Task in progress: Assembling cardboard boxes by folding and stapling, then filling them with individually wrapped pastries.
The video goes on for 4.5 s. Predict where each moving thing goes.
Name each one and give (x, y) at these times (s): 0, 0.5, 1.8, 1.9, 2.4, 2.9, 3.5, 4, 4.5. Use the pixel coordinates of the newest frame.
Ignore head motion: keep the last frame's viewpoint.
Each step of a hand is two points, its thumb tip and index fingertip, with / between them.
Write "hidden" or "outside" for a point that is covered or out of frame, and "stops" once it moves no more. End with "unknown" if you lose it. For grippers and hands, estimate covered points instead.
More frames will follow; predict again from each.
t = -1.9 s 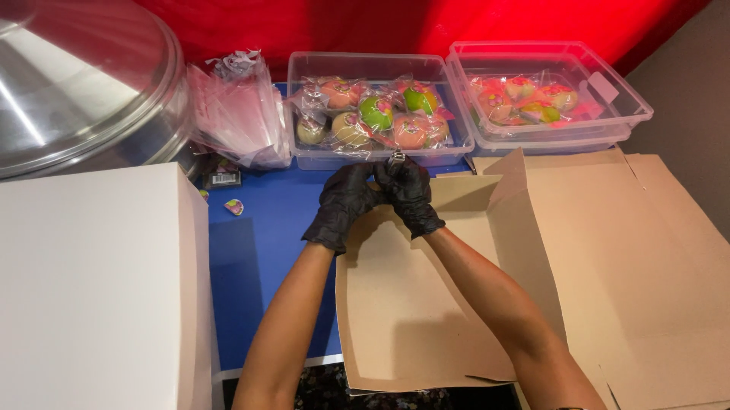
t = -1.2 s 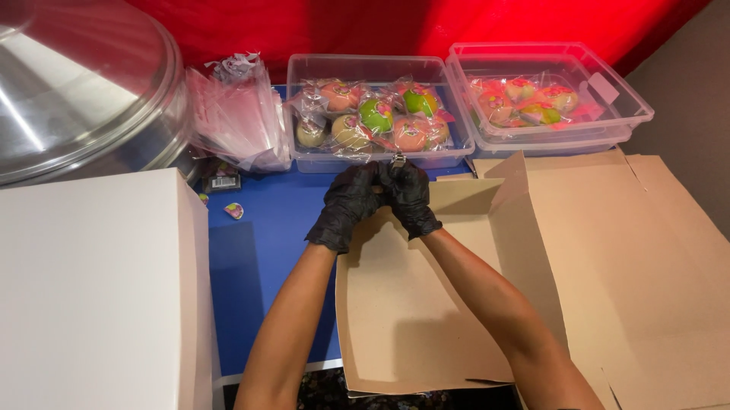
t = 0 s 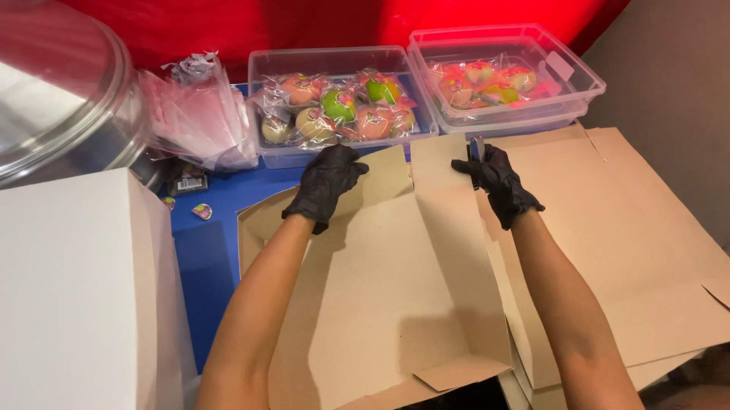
open brown cardboard box: (376, 279) (366, 286) (368, 298) stops
small red and silver stapler: (477, 151) (465, 151) (399, 186) (404, 174) (428, 162) (422, 166) stops
left hand: (357, 157)/(360, 162) (352, 163)/(346, 153) (385, 193)/(387, 183) (384, 193)/(386, 188) (379, 187)/(381, 183) (380, 197)/(379, 158) (380, 195)/(381, 160) (387, 193)/(386, 180) (409, 188)/(402, 181)
right hand: (447, 171)/(466, 162) (446, 174)/(456, 165) (396, 162)/(405, 166) (398, 155)/(405, 164) (426, 153)/(419, 151) (387, 181)/(400, 180) (384, 182)/(395, 176) (383, 185)/(394, 180) (393, 183)/(403, 179)

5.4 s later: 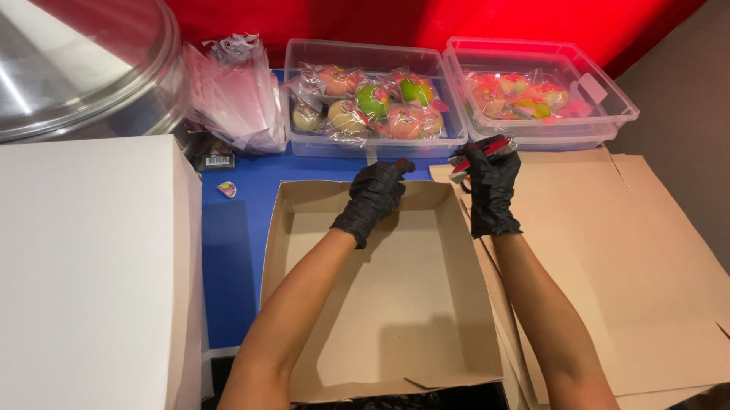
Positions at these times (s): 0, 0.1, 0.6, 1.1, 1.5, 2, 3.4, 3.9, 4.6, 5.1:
open brown cardboard box: (382, 290) (393, 279) (404, 283) (395, 281) (407, 265) stops
small red and silver stapler: (481, 156) (472, 155) (438, 156) (257, 177) (261, 181) (267, 188) stops
wrapped green pastry: (417, 91) (417, 91) (417, 91) (417, 91) (417, 91) (407, 86) (400, 160) (374, 206) (351, 216) (339, 221)
left hand: (412, 181)/(413, 166) (418, 177)/(422, 159) (408, 172)/(401, 129) (255, 200)/(253, 176) (294, 153)/(287, 136) (377, 114)/(382, 102) (370, 123)/(373, 133) (364, 181)/(364, 171) (353, 226)/(347, 210) (377, 248)/(376, 226)
right hand: (453, 145)/(462, 147) (445, 149)/(453, 152) (439, 146)/(446, 141) (460, 198)/(454, 170) (453, 142)/(455, 131) (419, 90)/(413, 93) (429, 124)/(429, 125) (403, 198)/(397, 177) (364, 215)/(363, 200) (367, 137)/(355, 97)

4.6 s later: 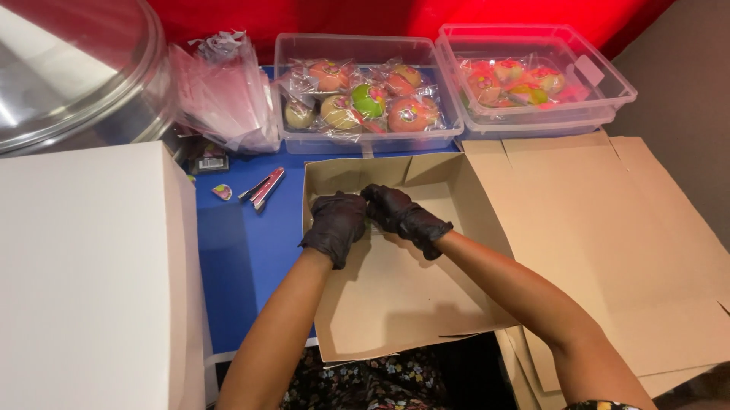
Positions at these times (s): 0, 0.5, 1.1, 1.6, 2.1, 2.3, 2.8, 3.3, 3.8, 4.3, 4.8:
wrapped green pastry: (351, 212) (339, 217) (352, 213) (352, 213) (352, 213) (352, 213) (342, 213) (349, 218) (357, 224) (366, 230) (357, 230)
wrapped green pastry: (368, 100) (367, 95) (403, 106) (405, 142) (406, 202) (409, 202) (409, 213) (399, 217) (388, 216) (397, 221) (397, 221)
left hand: (353, 221)/(347, 206) (379, 242)/(376, 220) (338, 105)/(386, 125) (386, 157)/(381, 131) (385, 191)/(383, 155) (395, 232)/(398, 189) (392, 239)/(386, 201) (378, 219)/(370, 200) (386, 220)/(379, 201) (395, 212)/(392, 192) (389, 184)/(391, 166)
right hand: (365, 211)/(363, 196) (364, 131)/(351, 91) (431, 107)/(425, 74) (455, 116)/(437, 112) (427, 184)/(434, 175) (425, 197)/(431, 179) (409, 237)/(401, 191) (389, 223)/(407, 197) (380, 231)/(374, 194) (399, 173)/(394, 158) (421, 98)/(426, 95)

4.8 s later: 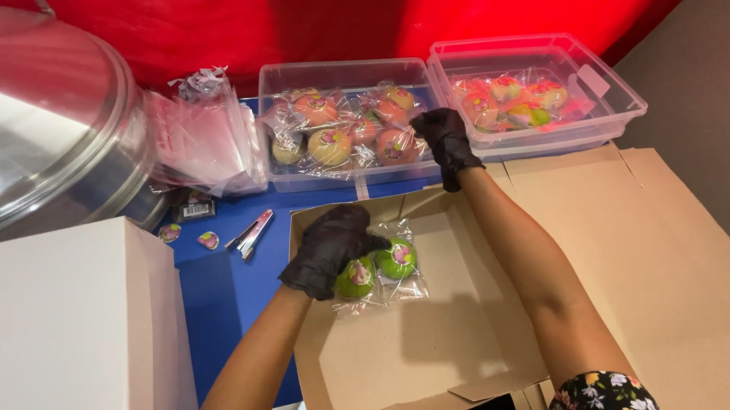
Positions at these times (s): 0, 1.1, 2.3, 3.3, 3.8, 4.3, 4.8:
wrapped pink pastry: (397, 146) (438, 219) (435, 254) stops
wrapped cream-coloured pastry: (330, 147) (330, 147) (330, 147) (323, 146) (354, 158) (380, 328) (358, 340)
left hand: (380, 226)/(381, 204) (413, 250)/(392, 209) (391, 308)/(382, 246) (339, 181)/(332, 157) (336, 179)/(304, 154) (384, 264)/(367, 226) (370, 275)/(363, 248)
right hand: (413, 121)/(417, 118) (426, 216)/(438, 189) (429, 283)/(421, 219) (317, 142)/(353, 120) (364, 164)/(349, 158) (378, 327)/(362, 273) (349, 331)/(346, 312)

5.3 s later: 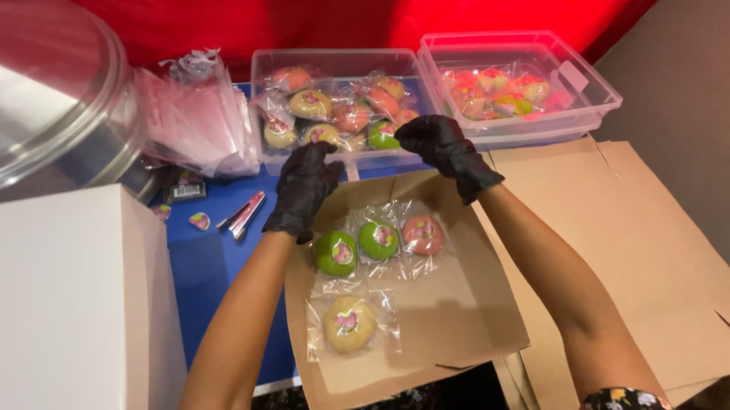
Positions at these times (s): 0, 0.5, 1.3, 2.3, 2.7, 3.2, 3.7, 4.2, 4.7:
wrapped green pastry: (384, 136) (379, 141) (416, 160) (413, 321) (413, 318) (430, 307) stops
wrapped pink pastry: (383, 102) (383, 102) (383, 102) (383, 102) (383, 102) (383, 102) (372, 96) (382, 127) (400, 267)
left hand: (353, 163)/(353, 145) (345, 185)/(342, 170) (357, 155)/(354, 142) (375, 303)/(389, 282) (391, 322)/(397, 296) (375, 334)/(370, 299) (382, 261)/(372, 248) (327, 157)/(367, 160) (401, 281)/(382, 253)
right hand: (398, 148)/(398, 135) (361, 154)/(388, 123) (416, 191)/(406, 119) (412, 344)/(368, 282) (411, 338)/(381, 280) (393, 233)/(377, 204) (392, 120)/(369, 81) (408, 146)/(398, 115) (439, 262)/(412, 201)

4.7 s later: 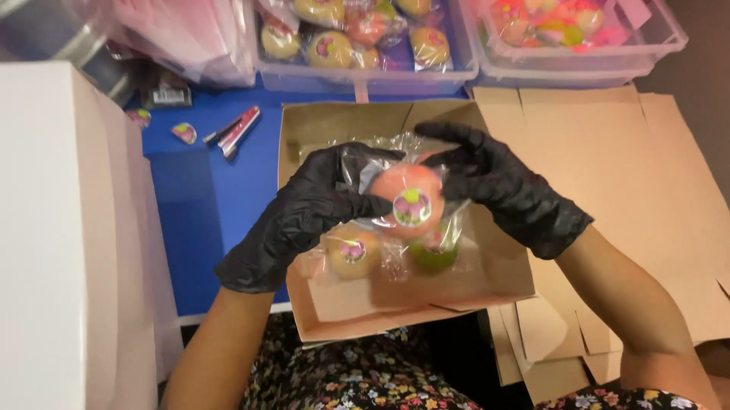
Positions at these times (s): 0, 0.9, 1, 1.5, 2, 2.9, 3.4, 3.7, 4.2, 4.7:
wrapped green pastry: (433, 249) (429, 248) (428, 248) (426, 248) (434, 225) (422, 238) stops
wrapped pink pastry: (407, 200) (366, 298) (373, 299) (343, 281) (347, 286) (355, 298) stops
wrapped pink pastry: (367, 26) (367, 26) (367, 26) (367, 26) (367, 26) (367, 26) (367, 26) (367, 26) (358, 24) outside
left hand: (406, 216)/(387, 185) (333, 285)/(342, 286) (338, 287)/(347, 292) (361, 292)/(377, 269) (351, 293)/(382, 286) (351, 263)/(364, 205) (324, 175)/(323, 121) (351, 75)/(331, 34) (357, 88)/(328, 43) (339, 24)/(330, 11)
right hand: (451, 199)/(428, 128) (365, 262)/(347, 233) (365, 257)/(345, 231) (436, 262)/(401, 226) (453, 248)/(409, 206) (439, 222)/(432, 130) (472, 164)/(463, 109) (430, 60)/(427, 34) outside/(375, 8) outside

